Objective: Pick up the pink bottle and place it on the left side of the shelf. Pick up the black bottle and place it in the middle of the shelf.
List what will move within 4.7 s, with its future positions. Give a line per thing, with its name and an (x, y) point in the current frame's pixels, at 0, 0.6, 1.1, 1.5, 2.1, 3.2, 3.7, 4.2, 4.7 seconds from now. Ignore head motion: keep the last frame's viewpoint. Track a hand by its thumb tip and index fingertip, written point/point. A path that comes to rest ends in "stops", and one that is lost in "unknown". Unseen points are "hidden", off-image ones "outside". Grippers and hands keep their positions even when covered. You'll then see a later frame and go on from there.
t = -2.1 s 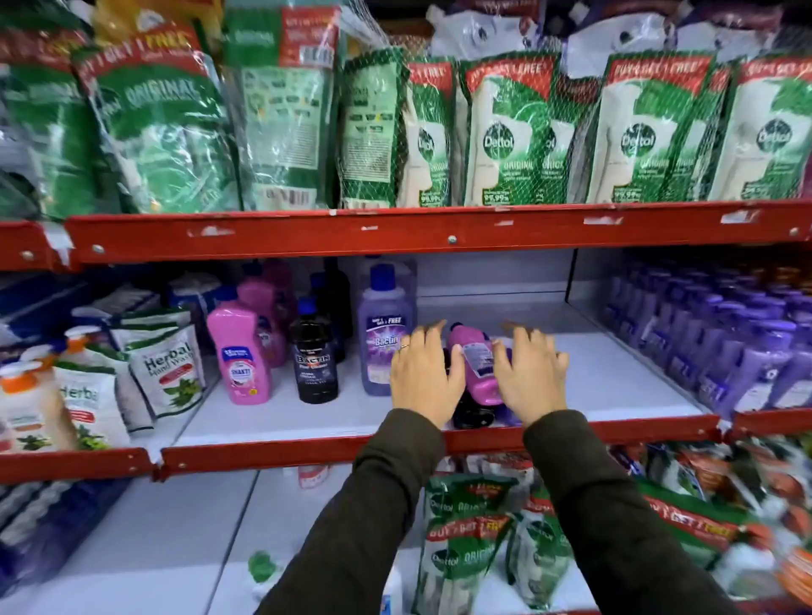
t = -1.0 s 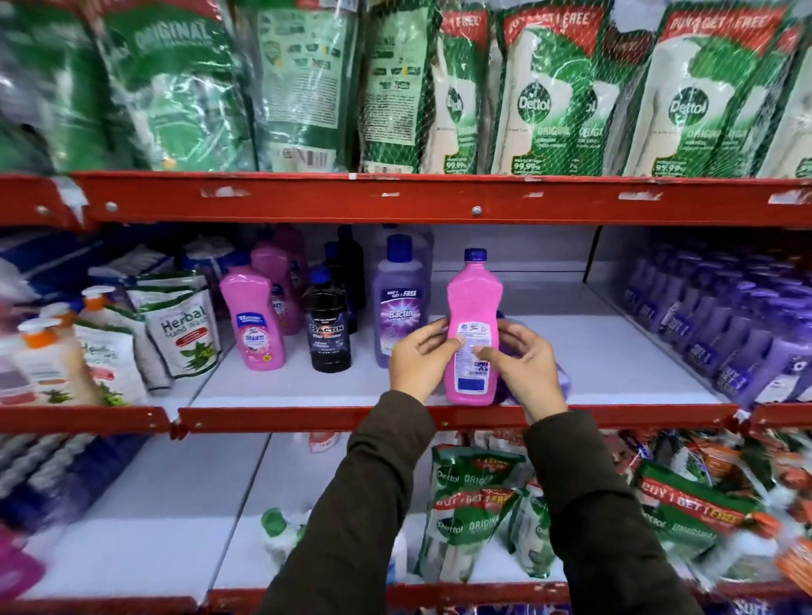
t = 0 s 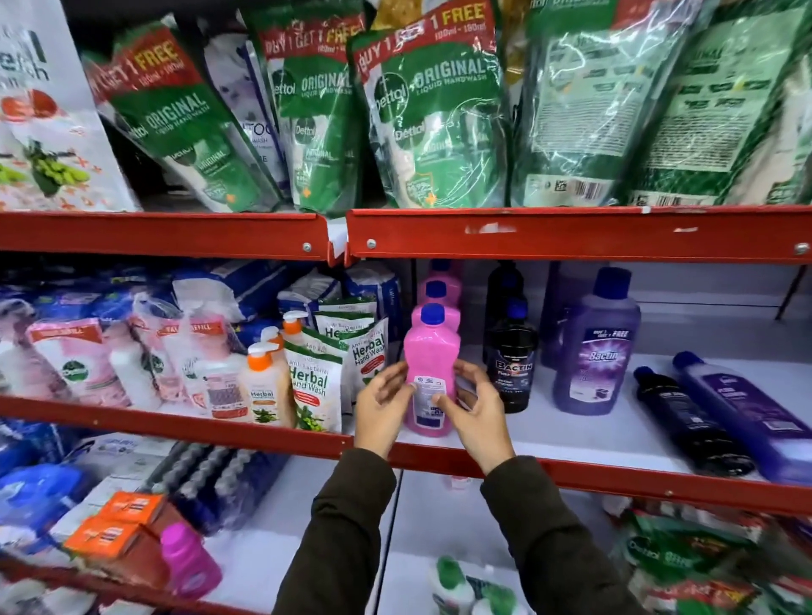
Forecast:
black bottle with blue cap: (689, 422) (689, 422) (689, 422) (689, 422) (689, 422) (707, 400) (559, 385) (522, 387) (519, 385)
left hand: (410, 392)/(406, 368) (402, 381)/(403, 357) (399, 380)/(405, 363) (406, 379)/(408, 363) (588, 390)/(589, 371) (701, 406)/(677, 382) (544, 398)/(523, 370) (491, 396)/(500, 382) (518, 397)/(498, 368)
right hand: (435, 398)/(449, 364) (426, 408)/(436, 378) (441, 398)/(450, 368) (443, 397)/(453, 367) (662, 394)/(663, 373) (724, 418)/(715, 394) (575, 408)/(581, 376) (545, 406)/(555, 385) (531, 413)/(531, 381)

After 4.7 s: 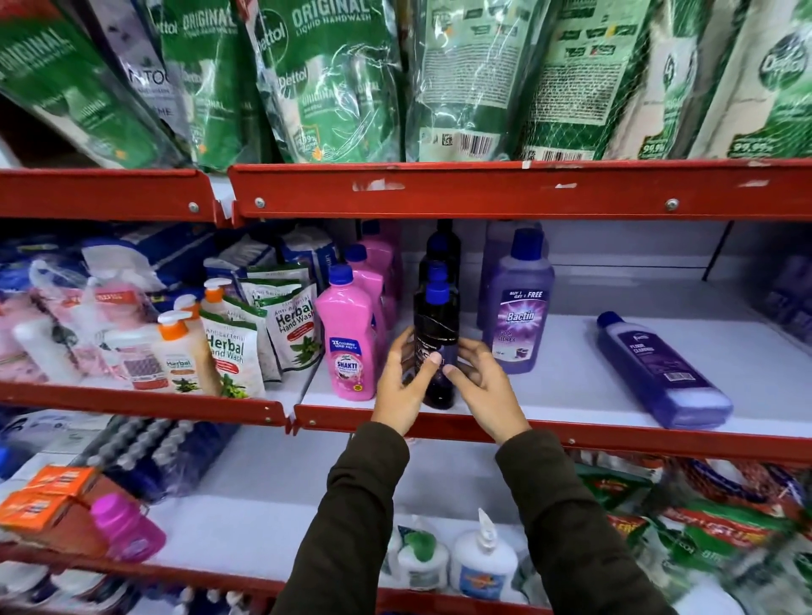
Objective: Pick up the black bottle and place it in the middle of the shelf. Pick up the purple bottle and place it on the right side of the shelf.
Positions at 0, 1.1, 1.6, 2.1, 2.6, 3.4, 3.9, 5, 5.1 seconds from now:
purple bottle with blue cap: (661, 372) (661, 372) (654, 370) (619, 332) (524, 334) (532, 339) (530, 336) (539, 344) (539, 344)
left hand: (432, 358)/(418, 330) (535, 346)/(542, 329) (640, 358)/(629, 368) (589, 345)/(579, 323) (488, 351)/(487, 327) (523, 350)/(502, 321) (506, 356)/(494, 329) (463, 372)/(455, 337) (419, 370)/(417, 336)
right hand: (447, 372)/(448, 341) (665, 355)/(661, 335) (675, 354)/(669, 365) (648, 343)/(651, 321) (544, 355)/(558, 327) (545, 369)/(557, 335) (549, 357)/(551, 325) (594, 394)/(591, 351) (530, 405)/(522, 363)

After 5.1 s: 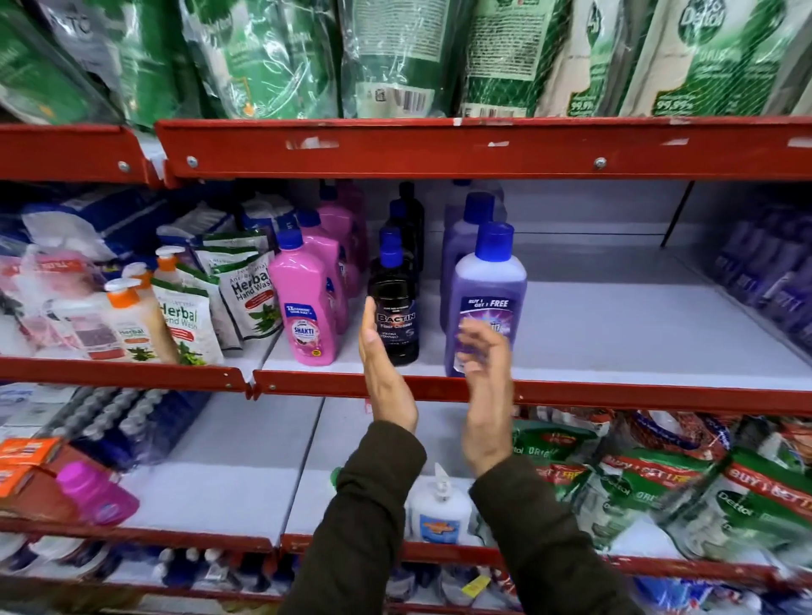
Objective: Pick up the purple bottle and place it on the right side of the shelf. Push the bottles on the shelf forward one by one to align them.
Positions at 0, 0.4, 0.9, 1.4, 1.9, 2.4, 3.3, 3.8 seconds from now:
black bottle with blue cap: (395, 308) (395, 310) (392, 319) (395, 319) (395, 319) (395, 319) (384, 321) (380, 322)
left hand: (366, 332)/(368, 300) (353, 306)/(374, 287) (358, 315)/(368, 300) (260, 321)/(265, 293) (252, 308)/(284, 290) (248, 317)/(277, 295) (350, 328)/(358, 308) (418, 324)/(434, 300)
right hand: (470, 362)/(465, 323) (416, 324)/(418, 302) (407, 345)/(416, 314) (334, 344)/(346, 310) (324, 324)/(318, 302) (313, 329)/(308, 309) (400, 344)/(411, 318) (505, 348)/(529, 323)

